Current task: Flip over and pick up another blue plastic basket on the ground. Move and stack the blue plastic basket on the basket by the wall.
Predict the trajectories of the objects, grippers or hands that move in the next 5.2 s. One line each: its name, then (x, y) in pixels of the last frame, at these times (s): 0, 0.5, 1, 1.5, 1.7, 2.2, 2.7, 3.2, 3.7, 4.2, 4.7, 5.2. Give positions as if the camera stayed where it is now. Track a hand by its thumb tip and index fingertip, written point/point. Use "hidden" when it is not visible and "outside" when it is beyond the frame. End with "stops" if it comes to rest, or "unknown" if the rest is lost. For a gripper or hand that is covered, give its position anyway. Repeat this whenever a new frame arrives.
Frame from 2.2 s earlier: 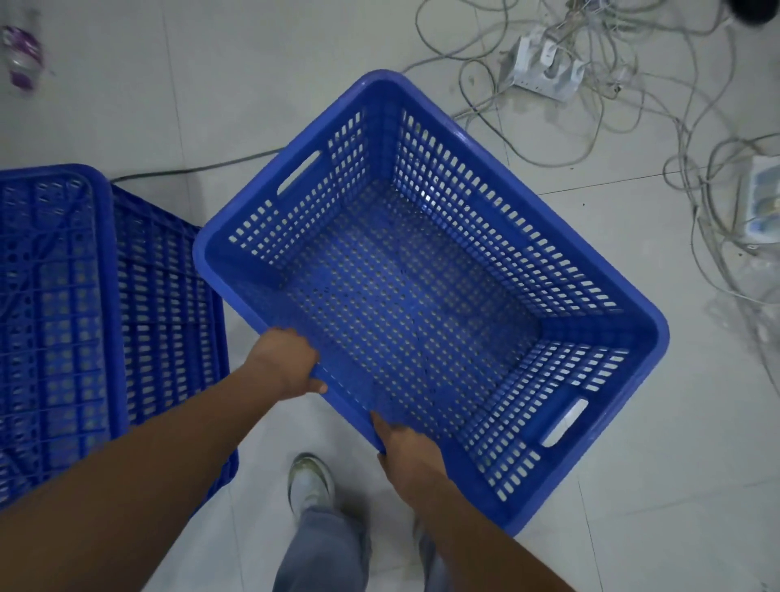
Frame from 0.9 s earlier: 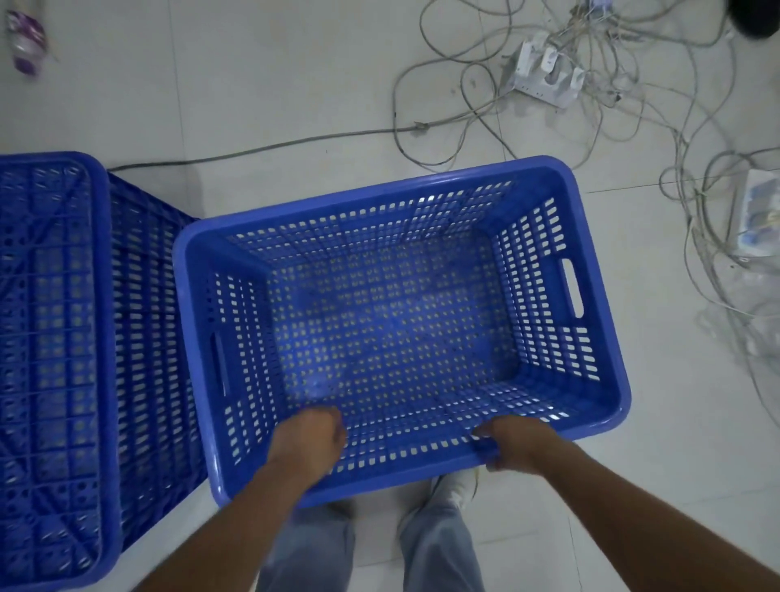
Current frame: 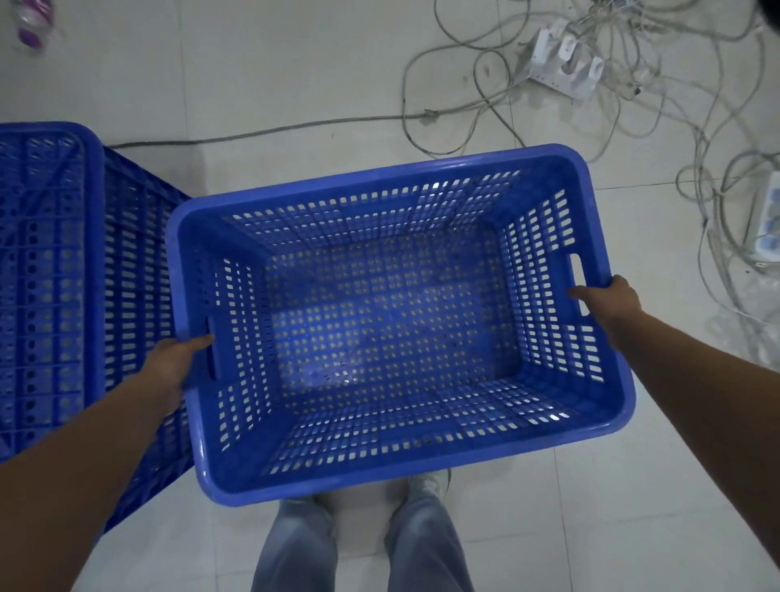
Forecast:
blue plastic basket: (396, 323) (389, 350) (335, 385) hidden hidden hidden hidden hidden hidden hidden hidden hidden
left hand: (214, 332)/(195, 338) (182, 343)/(176, 349) outside unknown
right hand: (567, 291)/(598, 287) (583, 319)/(607, 327) outside unknown

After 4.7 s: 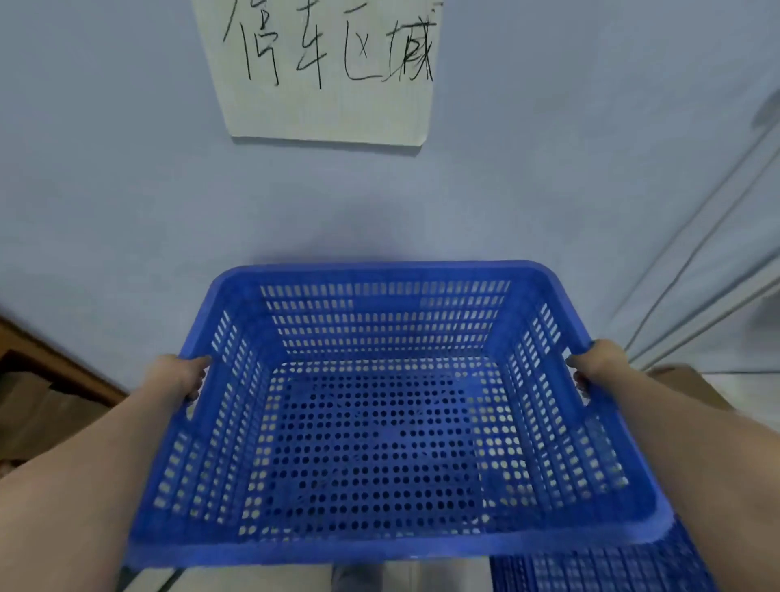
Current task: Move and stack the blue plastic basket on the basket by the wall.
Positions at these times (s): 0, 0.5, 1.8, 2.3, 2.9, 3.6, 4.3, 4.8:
blue plastic basket: (390, 415) (394, 464) (386, 461) (379, 464) (379, 455) (374, 457) (380, 434) (434, 421)
left hand: (205, 361)/(194, 375) (246, 398)/(243, 408) (261, 398)/(248, 400) (253, 403)/(240, 401) (260, 397)/(245, 393) (260, 405)/(245, 397) (316, 369)/(313, 351) (559, 335)/(563, 289)
right hand: (571, 365)/(580, 373) (534, 397)/(542, 411) (498, 395)/(503, 398) (491, 408)/(498, 401) (490, 400)/(492, 390) (488, 394)/(495, 390) (489, 410)/(492, 404) (741, 475)/(768, 453)

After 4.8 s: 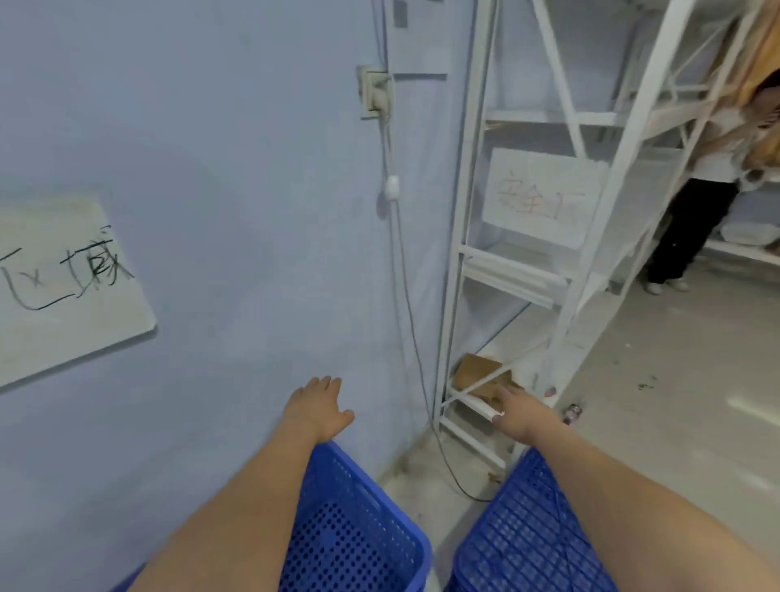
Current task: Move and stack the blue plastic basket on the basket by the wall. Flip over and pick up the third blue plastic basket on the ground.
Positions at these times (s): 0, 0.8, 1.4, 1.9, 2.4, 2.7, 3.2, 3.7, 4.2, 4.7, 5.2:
blue plastic basket: (536, 549) (536, 549) (536, 549) (536, 549) (567, 542) (577, 545) (615, 554) (615, 559) (600, 562) (615, 567) outside
left hand: (352, 407)/(337, 371) (671, 414)/(651, 373) (644, 477)/(628, 451) outside/(578, 581) outside/(585, 587) outside/(596, 587) outside/(621, 589) outside/(610, 577) (623, 576)/(572, 547) (591, 551)/(583, 548) (623, 581)/(614, 583)
right hand: (491, 416)/(494, 392) outside (725, 523)/(746, 514) outside outside outside outside outside outside outside outside

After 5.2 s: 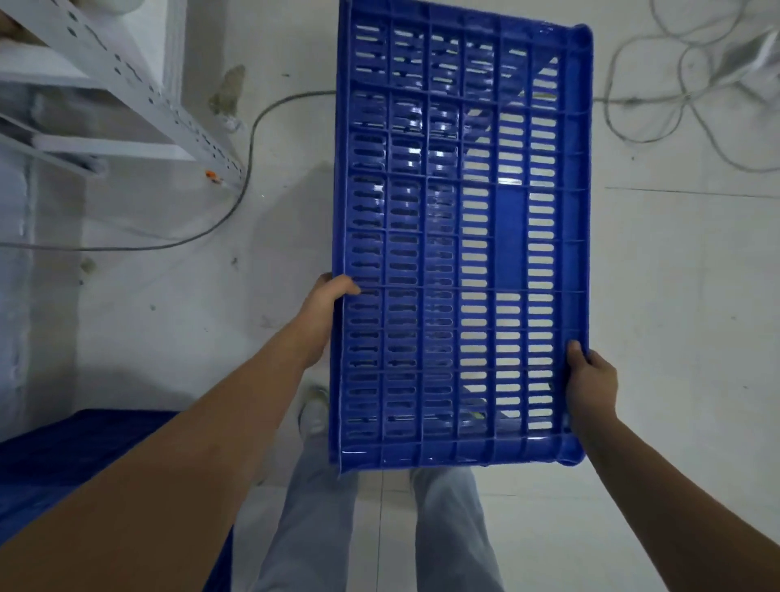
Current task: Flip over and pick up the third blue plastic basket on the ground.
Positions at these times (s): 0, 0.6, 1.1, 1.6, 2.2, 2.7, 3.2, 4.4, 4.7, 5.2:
blue plastic basket: (461, 238) (490, 251) (487, 259) (432, 256) (449, 250) (421, 264) (393, 264) (422, 249) stops
left hand: (359, 288)/(361, 278) (376, 290)/(317, 261) (349, 336)/(352, 282) (314, 344)/(307, 310) (441, 267)/(407, 256) (322, 314)/(313, 280) (285, 313)/(269, 290) (313, 294)/(311, 256) (313, 295)/(311, 264) (329, 327)/(321, 300)
right hand: (572, 342)/(557, 353) (584, 351)/(568, 360) (568, 336)/(560, 338) (497, 334)/(506, 359) (404, 353)/(408, 367) (507, 309)/(522, 303) (525, 376)/(525, 355) (542, 394)/(572, 412) (448, 412)/(448, 419) (491, 406)/(491, 406)

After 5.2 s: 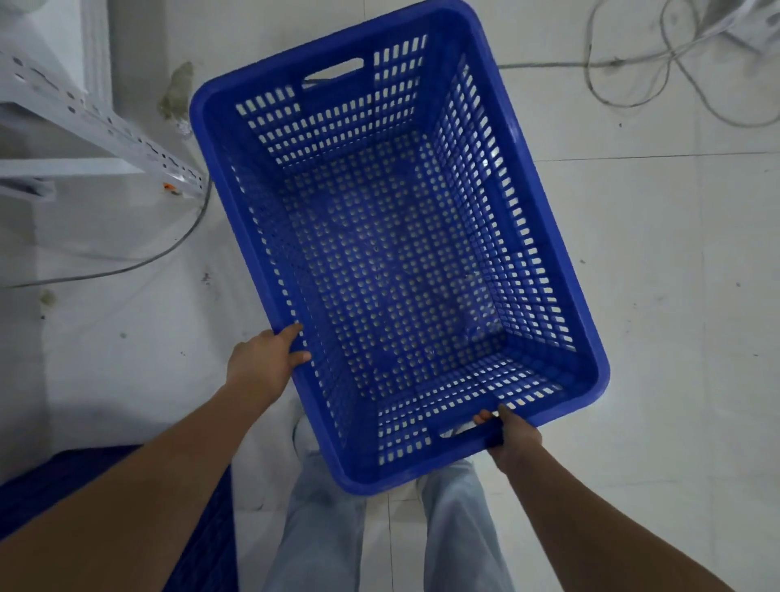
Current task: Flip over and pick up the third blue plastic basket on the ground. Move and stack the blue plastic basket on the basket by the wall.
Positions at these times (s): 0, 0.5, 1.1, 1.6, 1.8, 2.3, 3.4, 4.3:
blue plastic basket: (396, 254) (389, 260) (391, 268) (399, 270) (392, 268) (392, 280) (386, 324) hidden
left hand: (306, 344)/(296, 315) (342, 400)/(324, 355) (493, 485)/(472, 462) (215, 305)/(185, 240) (187, 277)/(160, 264) (179, 308)/(165, 311) (190, 291)/(179, 300) unknown
right hand: (493, 410)/(493, 411) (538, 376)/(544, 373) (578, 308)/(591, 299) (568, 349)/(588, 335) (569, 347)/(591, 331) (573, 344)/(594, 328) (603, 336)/(610, 318) unknown

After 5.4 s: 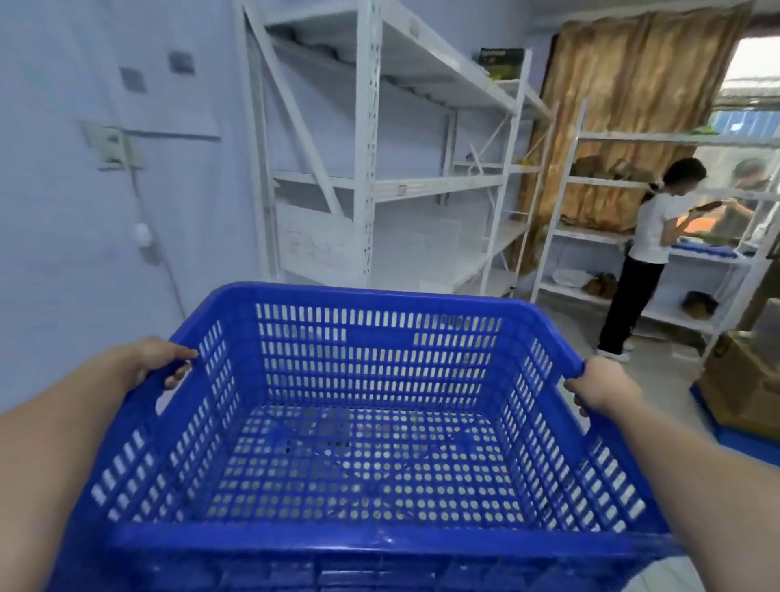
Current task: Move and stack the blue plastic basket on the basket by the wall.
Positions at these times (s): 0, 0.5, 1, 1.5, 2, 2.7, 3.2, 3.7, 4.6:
blue plastic basket: (372, 433) (93, 510) outside outside outside outside outside outside outside
left hand: (192, 356)/(182, 369) outside outside outside outside outside outside outside outside
right hand: (573, 382)/(577, 393) (346, 374)/(348, 380) (144, 424)/(144, 427) (87, 438)/(97, 436) (72, 473)/(83, 465) (75, 471)/(89, 459) (76, 471)/(90, 461) (69, 471)/(77, 463) (66, 462)/(86, 458)

